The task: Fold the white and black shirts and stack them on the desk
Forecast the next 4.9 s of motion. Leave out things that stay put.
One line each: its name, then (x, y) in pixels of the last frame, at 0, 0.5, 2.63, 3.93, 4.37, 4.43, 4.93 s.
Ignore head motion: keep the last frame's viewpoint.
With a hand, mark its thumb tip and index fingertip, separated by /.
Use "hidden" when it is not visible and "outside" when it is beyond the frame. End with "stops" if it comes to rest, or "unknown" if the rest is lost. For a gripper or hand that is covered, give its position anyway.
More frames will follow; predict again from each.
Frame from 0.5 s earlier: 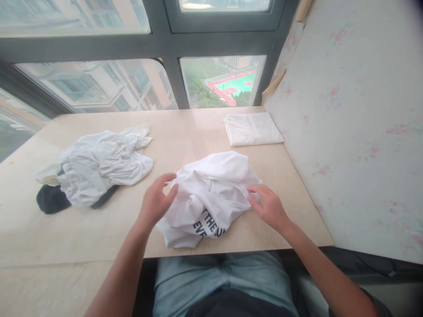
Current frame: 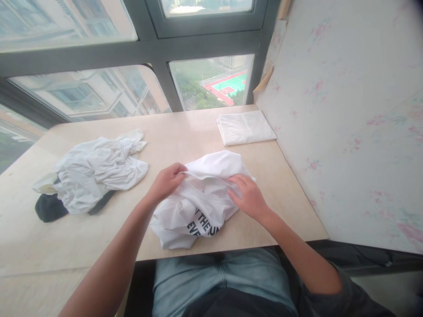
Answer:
white sleeveless shirt with black lettering: (202, 198) (205, 199) hidden (202, 189) stops
right hand: (231, 191)/(227, 182) (251, 165)/(245, 167) unknown

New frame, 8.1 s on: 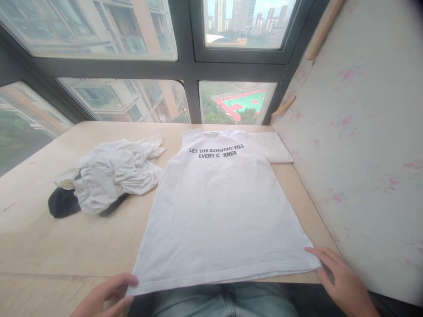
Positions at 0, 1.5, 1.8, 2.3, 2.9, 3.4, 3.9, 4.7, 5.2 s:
white sleeveless shirt with black lettering: (220, 207) (217, 208) (217, 207) (217, 207) (217, 207) (217, 209) (214, 207) (214, 192) (213, 191)
left hand: (131, 290)/(135, 283) (174, 160)/(172, 159) (173, 162)/(172, 157) (173, 162)/(171, 162) (164, 166)/(169, 166) (165, 164)/(162, 165) (166, 164)/(163, 165) (254, 198)/(254, 182) (240, 197)/(243, 183)
right hand: (322, 264)/(310, 249) (259, 200)/(257, 192) (259, 200)/(257, 191) (259, 200)/(257, 192) (259, 200)/(257, 192) (259, 200)/(257, 192) (263, 194)/(260, 189) (243, 131)/(245, 130) (258, 139)/(257, 140)

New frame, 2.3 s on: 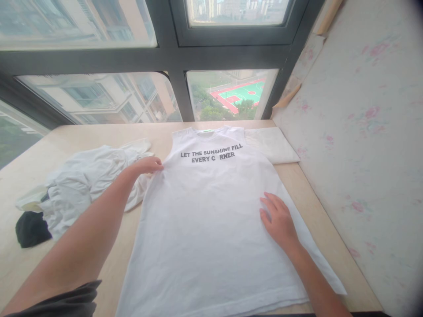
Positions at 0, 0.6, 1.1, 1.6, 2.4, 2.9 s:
white sleeveless shirt with black lettering: (215, 220) (215, 220) (216, 222) (212, 220) (211, 201) (210, 200)
left hand: (163, 170)/(161, 169) (152, 175)/(159, 174) (153, 172)/(150, 173) (155, 172)/(152, 173) (257, 210)/(257, 189) (242, 208)/(244, 190)
right hand: (263, 209)/(260, 199) (263, 210)/(261, 200) (263, 210)/(261, 200) (267, 203)/(263, 196) (242, 128)/(244, 126) (259, 137)/(258, 137)

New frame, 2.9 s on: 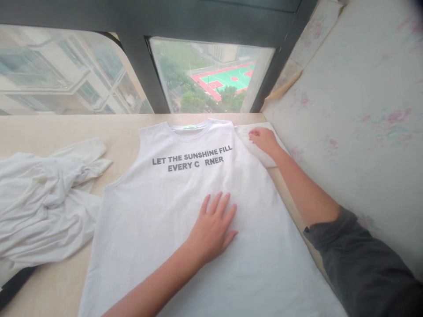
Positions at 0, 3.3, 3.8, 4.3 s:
white sleeveless shirt with black lettering: (195, 222) hidden (208, 246) (227, 252)
right hand: (250, 137)/(249, 137) (184, 137)/(181, 137) (99, 193)/(117, 190) (178, 173)/(172, 163)

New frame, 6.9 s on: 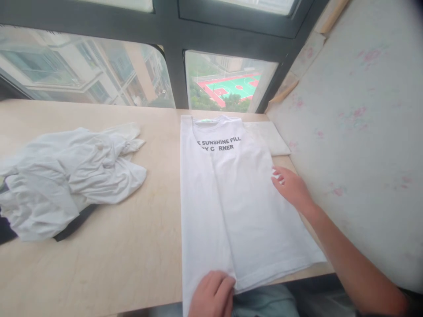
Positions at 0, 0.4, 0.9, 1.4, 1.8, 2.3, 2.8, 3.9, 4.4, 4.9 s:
white sleeveless shirt with black lettering: (233, 201) (232, 200) (235, 204) (228, 206) (229, 205) (224, 207) (224, 209) (217, 194) (216, 196) (214, 191)
left hand: (226, 288)/(235, 287) (231, 298)/(241, 288) (287, 260)/(283, 247) (275, 240)/(273, 219) (277, 252)/(280, 245) (251, 272)/(254, 261) (251, 278)/(256, 268) (244, 243)/(241, 228) unknown
right hand: (274, 178)/(271, 169) (309, 239)/(310, 240) (311, 250)/(300, 242) (284, 167)/(280, 166) (264, 143)/(261, 140) (220, 158)/(218, 153) (221, 154)/(219, 153) (230, 118)/(234, 115) (220, 117)/(219, 115) (222, 120)/(217, 118)

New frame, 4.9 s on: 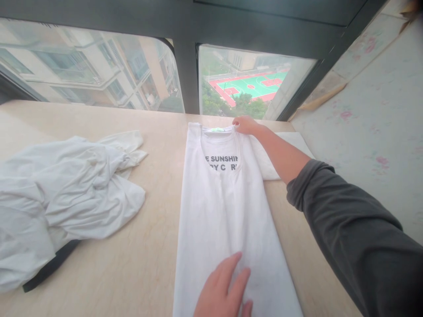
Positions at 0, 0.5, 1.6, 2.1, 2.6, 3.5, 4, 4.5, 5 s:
white sleeveless shirt with black lettering: (228, 225) (227, 219) (233, 235) (235, 243) (235, 239) (237, 282) outside (224, 244) (218, 236)
left hand: (237, 274)/(244, 252) (236, 172)/(233, 175) (206, 274)/(210, 266) outside outside outside outside (180, 230)/(180, 216) (174, 222)/(172, 210)
right hand: (239, 129)/(233, 126) (240, 128)/(234, 125) (263, 217)/(254, 211) outside/(237, 300) outside outside outside (264, 210)/(259, 201) (260, 208)/(253, 199)

